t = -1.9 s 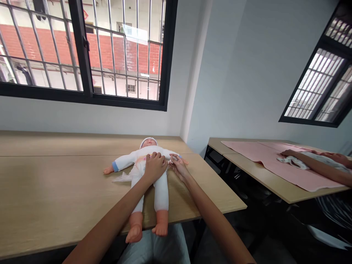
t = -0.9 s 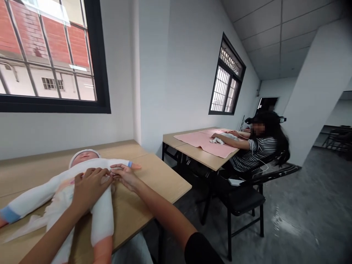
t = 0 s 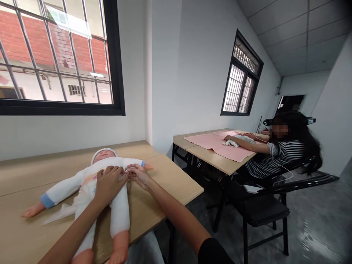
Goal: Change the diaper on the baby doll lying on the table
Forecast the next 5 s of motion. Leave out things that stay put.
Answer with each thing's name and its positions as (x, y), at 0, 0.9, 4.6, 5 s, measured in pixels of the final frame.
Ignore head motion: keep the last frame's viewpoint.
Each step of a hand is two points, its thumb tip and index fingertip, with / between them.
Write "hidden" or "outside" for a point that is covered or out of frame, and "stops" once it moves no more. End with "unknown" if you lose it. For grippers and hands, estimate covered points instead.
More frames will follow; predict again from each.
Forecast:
white diaper with colorful print: (96, 188) (95, 192) (85, 195) (101, 190)
left hand: (127, 174)/(124, 176) (131, 190)/(131, 183) (42, 193)/(54, 200) (70, 217)/(64, 219)
right hand: (127, 170)/(129, 168) (134, 167)/(133, 170) stops

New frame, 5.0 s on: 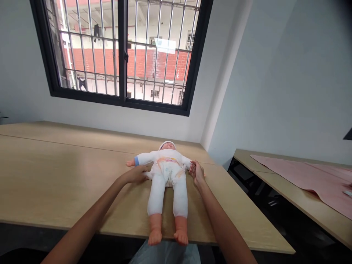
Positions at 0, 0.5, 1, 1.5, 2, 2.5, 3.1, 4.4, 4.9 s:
left hand: (149, 178)/(146, 177) (156, 168)/(153, 169) (150, 171)/(145, 171) (150, 162)/(149, 156) (166, 162)/(162, 161) (164, 166)/(169, 164) (164, 166)/(168, 161) unknown
right hand: (194, 161)/(191, 163) (192, 162)/(190, 164) (145, 175)/(144, 177) (157, 165)/(157, 159) (159, 169)/(161, 159) (167, 160)/(165, 155) (192, 158)/(188, 159) (193, 166)/(190, 165) (194, 162)/(190, 162)

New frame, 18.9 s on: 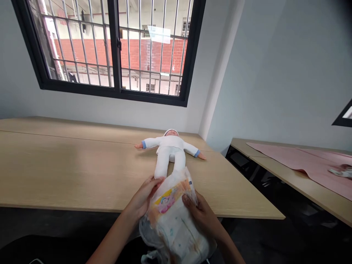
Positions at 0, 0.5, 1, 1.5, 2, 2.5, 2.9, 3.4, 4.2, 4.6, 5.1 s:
baby doll in white outfit: (172, 153) (169, 157) (168, 158) (166, 153) (175, 137) (173, 145) (172, 145) (172, 144) (173, 146) (173, 154) (173, 163)
white diaper with colorful print: (176, 220) (178, 230) (206, 230) (266, 150) (196, 184) (163, 193) (166, 192) (168, 192) (166, 186) (168, 185) (171, 184)
left hand: (167, 179)/(165, 175) (168, 190)/(174, 196) (166, 193)/(180, 196) (157, 154)/(180, 157) (164, 107)/(186, 108) (166, 104)/(186, 106) (163, 106)/(185, 108) (165, 107)/(185, 110) (164, 110)/(186, 113) (164, 152)/(187, 159) (163, 198)/(181, 204)
right hand: (185, 196)/(178, 196) (198, 228)/(185, 211) (240, 227)/(226, 211) (290, 123)/(289, 121) (191, 206)/(181, 195) (174, 186)/(167, 191) (186, 169)/(189, 161) (146, 168)/(142, 160) (162, 174)/(164, 159) unknown

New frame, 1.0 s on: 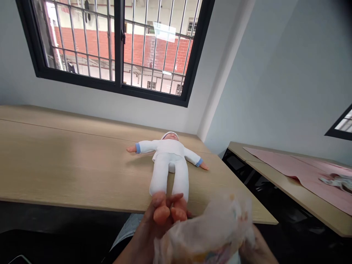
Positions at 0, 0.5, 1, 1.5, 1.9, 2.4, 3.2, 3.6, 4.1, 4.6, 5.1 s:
baby doll in white outfit: (170, 158) (169, 152) (177, 137) (175, 144) (173, 145) (174, 144) (174, 146) (176, 154) (174, 163) (175, 163) (176, 165)
white diaper with colorful print: (205, 235) (270, 156) (195, 186) (162, 194) (164, 193) (166, 193) (163, 186) (166, 185) (169, 185) (171, 184) (171, 184)
left hand: (164, 194)/(178, 198) (157, 153)/(181, 157) (168, 105)/(191, 107) (170, 102)/(191, 106) (167, 104)/(190, 107) (169, 105)/(190, 110) (168, 107)/(190, 113) (165, 151)/(189, 160) (160, 199)/(179, 206) (163, 206)/(178, 215) (155, 206)/(181, 210)
right hand: (237, 232)/(223, 215) (293, 130)/(290, 128) (186, 208)/(177, 197) (172, 186)/(164, 192) (183, 170)/(187, 162) (143, 167)/(139, 158) (158, 173)/(161, 158) unknown

